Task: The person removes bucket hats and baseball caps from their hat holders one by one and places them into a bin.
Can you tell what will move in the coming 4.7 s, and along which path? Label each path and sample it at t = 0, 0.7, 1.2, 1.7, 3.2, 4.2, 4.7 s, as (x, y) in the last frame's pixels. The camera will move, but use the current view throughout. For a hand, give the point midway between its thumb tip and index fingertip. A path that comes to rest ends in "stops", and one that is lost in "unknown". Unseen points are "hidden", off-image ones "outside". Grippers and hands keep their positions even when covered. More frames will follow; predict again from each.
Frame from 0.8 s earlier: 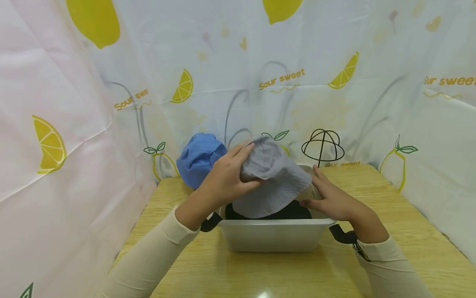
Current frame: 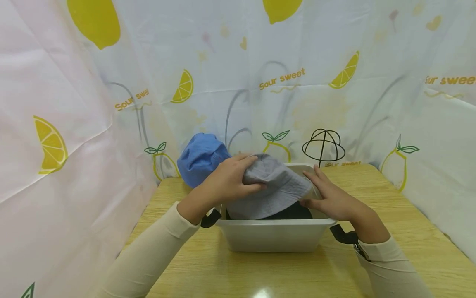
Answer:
gray bucket hat: (269, 189) (269, 195) (270, 198) (272, 200) (276, 204) stops
left hand: (259, 173) (262, 179) (265, 186) (270, 188) (276, 195) (280, 202) (280, 204)

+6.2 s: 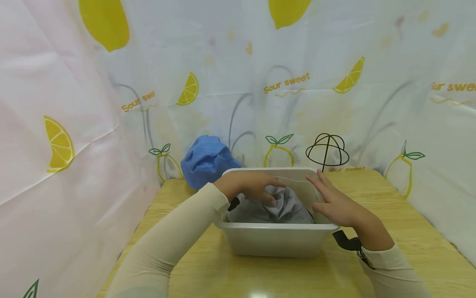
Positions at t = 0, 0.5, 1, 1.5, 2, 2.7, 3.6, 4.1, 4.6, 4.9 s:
blue bucket hat: (207, 163) (207, 163) (207, 163) (207, 163) (207, 163) (207, 163) (213, 163) (215, 162) stops
left hand: (278, 196) (269, 184) (254, 173) (239, 161) (225, 150) (222, 148) (218, 149) (213, 144) (209, 142) (207, 141)

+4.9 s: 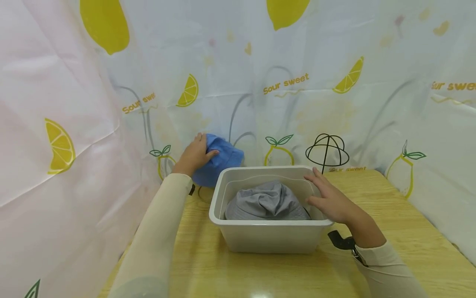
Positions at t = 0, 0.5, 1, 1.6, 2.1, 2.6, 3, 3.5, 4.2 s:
blue bucket hat: (215, 160) (213, 156) (213, 157) (212, 157) (208, 150) (210, 143) (215, 138) (223, 136) (241, 144)
left hand: (207, 142) (202, 138) (203, 139) (200, 133) (192, 124) (195, 116) (201, 111) (208, 107) (228, 112)

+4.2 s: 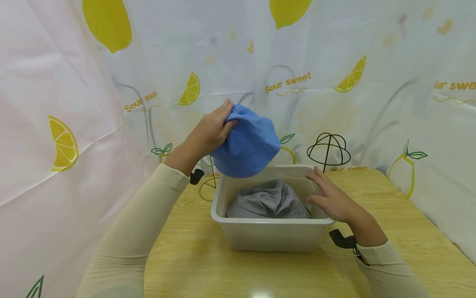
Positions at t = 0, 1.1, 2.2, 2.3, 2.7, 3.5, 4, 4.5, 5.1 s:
blue bucket hat: (245, 142) (268, 175) (267, 193) (267, 193) (268, 196) (270, 201) (272, 202) (274, 202) (277, 203)
left hand: (231, 111) (260, 142) (259, 174) (259, 174) (262, 178) (270, 195) (272, 205) (275, 211) (277, 213)

